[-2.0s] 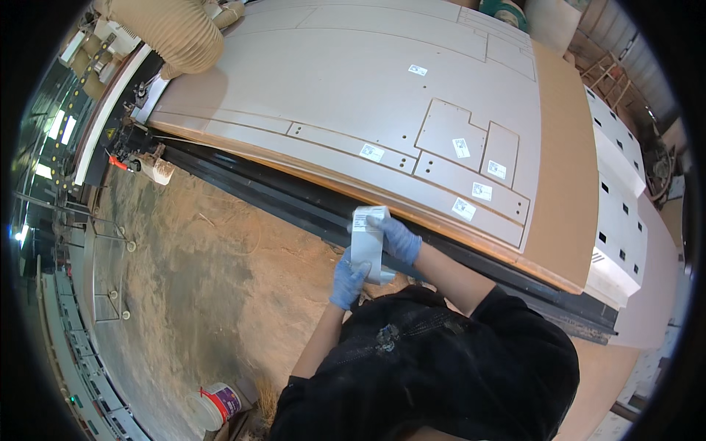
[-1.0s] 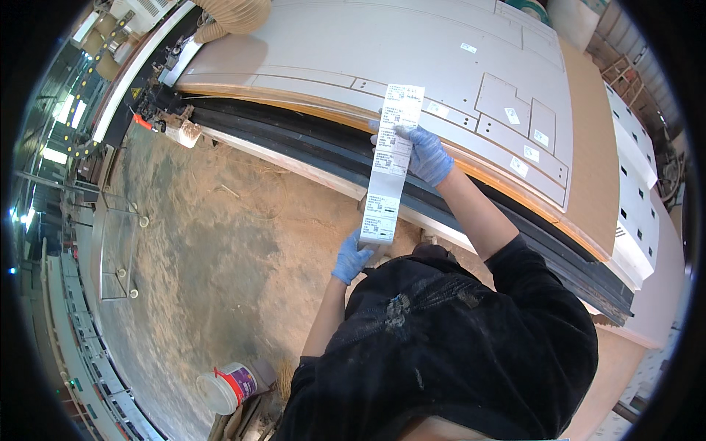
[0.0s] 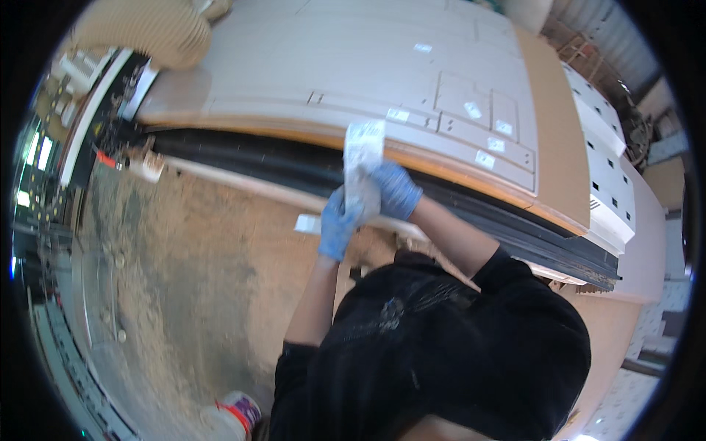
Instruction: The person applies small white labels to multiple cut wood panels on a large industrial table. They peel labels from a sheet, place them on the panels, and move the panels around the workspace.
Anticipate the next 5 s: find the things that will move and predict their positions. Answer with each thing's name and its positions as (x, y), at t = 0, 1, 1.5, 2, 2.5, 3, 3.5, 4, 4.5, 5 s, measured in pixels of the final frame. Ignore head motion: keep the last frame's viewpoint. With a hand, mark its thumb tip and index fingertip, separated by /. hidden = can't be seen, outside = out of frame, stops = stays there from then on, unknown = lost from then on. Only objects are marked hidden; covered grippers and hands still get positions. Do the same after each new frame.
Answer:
long strip of white labels: (362, 176) (305, 203) (307, 204) (282, 197) (256, 198) (265, 217) (330, 229) (316, 218) (314, 193) (356, 197)
left hand: (360, 203)/(352, 187) (277, 171)/(274, 163) (276, 173)/(274, 166) (220, 156)/(218, 151) (144, 167)/(145, 158) (213, 183)/(206, 173) (321, 212)/(316, 204) (311, 209)/(307, 202) (319, 194)/(314, 188) (355, 191)/(353, 182)
right hand: (358, 165)/(354, 165) (351, 226)/(341, 223) (340, 214)/(331, 196) (351, 240)/(343, 232) (376, 226)/(374, 226) (369, 214)/(360, 211) (343, 209)/(334, 197) (337, 211)/(326, 202) (335, 192)/(323, 176) (372, 180)/(367, 172)

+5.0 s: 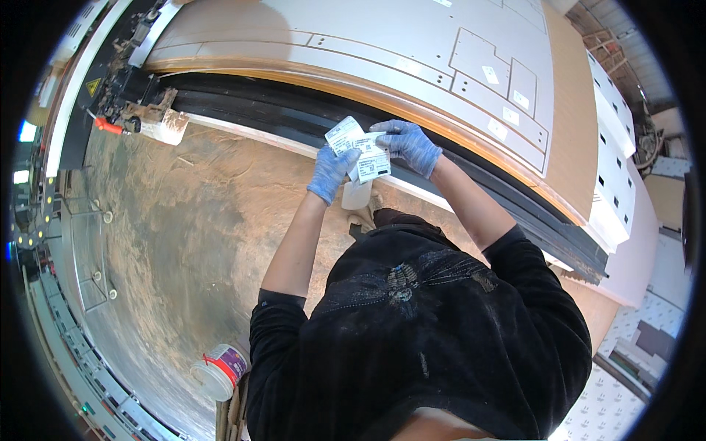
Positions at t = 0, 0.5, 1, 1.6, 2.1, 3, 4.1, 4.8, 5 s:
long strip of white labels: (357, 158) (393, 122) (419, 95) (397, 92) (388, 79) (340, 125) (311, 143) (304, 187) (328, 202)
small white printed label: (373, 144) (408, 117) (451, 72) (496, 38) (504, 33) (504, 33) (504, 33) (504, 33) hidden
left hand: (358, 150)/(355, 139) (402, 123)/(396, 112) (415, 84)/(411, 82) (387, 81)/(379, 81) (379, 72)/(371, 68) (334, 121)/(325, 114) (245, 115)/(234, 111) (280, 183)/(273, 171) (340, 211)/(330, 198)
right hand: (378, 140)/(372, 130) (415, 115)/(409, 106) (442, 88)/(437, 82) (500, 37)/(501, 38) (469, 52)/(467, 46) (373, 135)/(369, 136) (456, 187)/(456, 184) (418, 185)/(414, 174) (376, 207)/(367, 195)

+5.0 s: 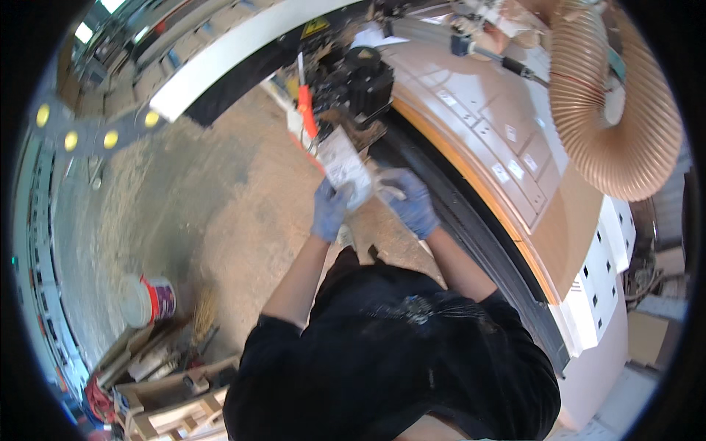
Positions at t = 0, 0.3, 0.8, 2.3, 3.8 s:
long strip of white labels: (345, 171) (357, 238) (290, 416) outside outside
left hand: (351, 184)/(347, 171) (360, 254)/(362, 243) (287, 410)/(291, 397) outside outside
right hand: (384, 193)/(381, 180) (379, 264)/(375, 252) (311, 435)/(310, 429) outside outside

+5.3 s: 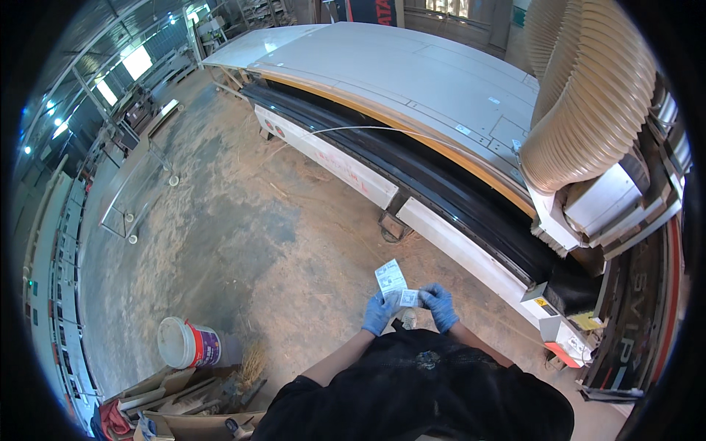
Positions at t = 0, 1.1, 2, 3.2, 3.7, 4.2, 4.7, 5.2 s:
long strip of white labels: (392, 282) (377, 201) (388, 184) (386, 229) (417, 278) (427, 356) (370, 363) (370, 370)
small white printed label: (409, 298) (405, 208) (421, 196) (408, 241) (440, 300) (446, 378) (393, 374) (385, 389)
left hand: (396, 296)/(397, 292) (375, 205)/(377, 204) (389, 193)/(392, 193) (384, 240)/(387, 237) (416, 291)/(420, 289) (423, 369)/(428, 364) (367, 375)/(373, 368) (363, 384)/(370, 380)
right hand: (421, 292)/(420, 291) (415, 209)/(415, 206) (428, 199)/(430, 195) (418, 243)/(419, 239) (449, 304)/(451, 301) (454, 382)/(457, 379) (402, 378)/(405, 374) (393, 395)/(397, 391)

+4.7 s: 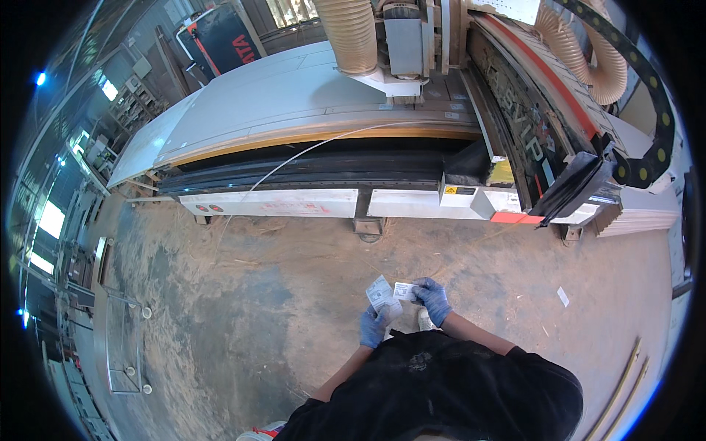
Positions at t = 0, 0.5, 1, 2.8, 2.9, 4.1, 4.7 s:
long strip of white labels: (382, 298) (386, 302) (372, 306) (364, 305) (364, 304) (364, 307) (382, 309)
small white printed label: (404, 291) (410, 309) (399, 307) (387, 309) (386, 309) (384, 312) (404, 314)
left hand: (387, 307)/(388, 301) (390, 317)/(394, 312) (380, 319)/(381, 314) (369, 318)/(370, 312) (369, 318)/(370, 312) (368, 319)/(371, 314) (387, 324)/(388, 316)
right hand: (413, 288)/(413, 284) (420, 308)/(420, 303) (410, 306)/(409, 300) (396, 307)/(396, 302) (395, 308)/(395, 302) (394, 309)/(394, 306) (413, 312)/(413, 309)

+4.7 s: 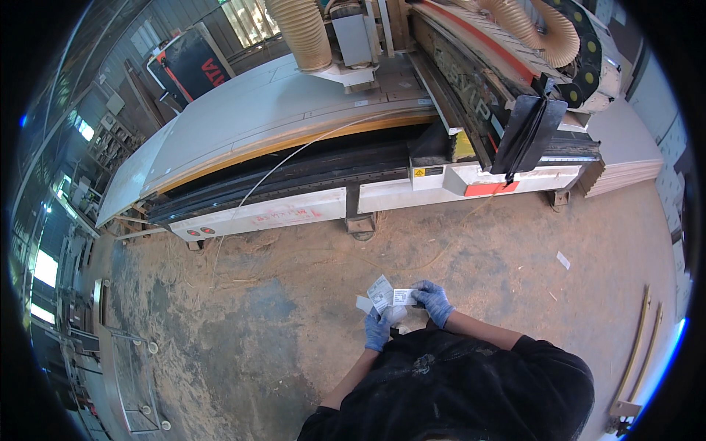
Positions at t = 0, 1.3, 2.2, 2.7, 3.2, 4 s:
long strip of white labels: (382, 295) (530, 209) (516, 127) (500, 103) (492, 100) (480, 78)
small white printed label: (404, 297) (578, 189) (555, 122) (539, 100) (522, 78) (471, 49)
left hand: (389, 309)/(389, 303) (534, 213)/(531, 213) (520, 133)/(517, 132) (506, 108)/(502, 109) (487, 88)/(482, 88) (483, 78)/(477, 77)
right hand: (413, 292)/(412, 289) (561, 210)/(559, 208) (546, 143)/(546, 142) (534, 119)/(534, 117) (515, 92)/(514, 92) (462, 57)/(461, 56)

